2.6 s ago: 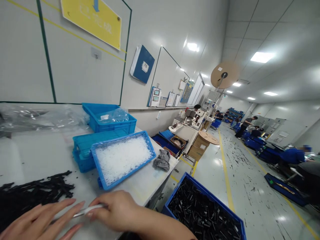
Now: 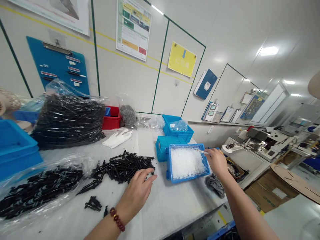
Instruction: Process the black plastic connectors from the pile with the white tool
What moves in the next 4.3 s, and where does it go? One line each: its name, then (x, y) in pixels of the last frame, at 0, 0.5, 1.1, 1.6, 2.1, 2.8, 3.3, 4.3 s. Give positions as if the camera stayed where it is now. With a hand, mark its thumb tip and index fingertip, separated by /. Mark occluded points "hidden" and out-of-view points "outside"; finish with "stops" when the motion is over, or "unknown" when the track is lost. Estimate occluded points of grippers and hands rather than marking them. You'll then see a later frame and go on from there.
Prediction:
white pen-like tool with metal tip: (204, 153) (199, 151) (208, 160) (201, 158) (200, 161) (181, 175) (172, 186) (170, 186)
left hand: (148, 181)/(157, 177) (148, 181)/(157, 177) (149, 181)/(157, 178) (148, 182)/(157, 177) (152, 181)/(155, 173) (155, 184)/(154, 175) (157, 187)/(154, 188) (160, 192)/(160, 174)
right hand: (206, 154)/(204, 151) (201, 153)/(199, 151) (211, 160)/(208, 159) (205, 159)/(202, 158) (202, 162)/(200, 162) (187, 176)/(185, 175) (178, 186)/(175, 185) (179, 190)/(176, 188)

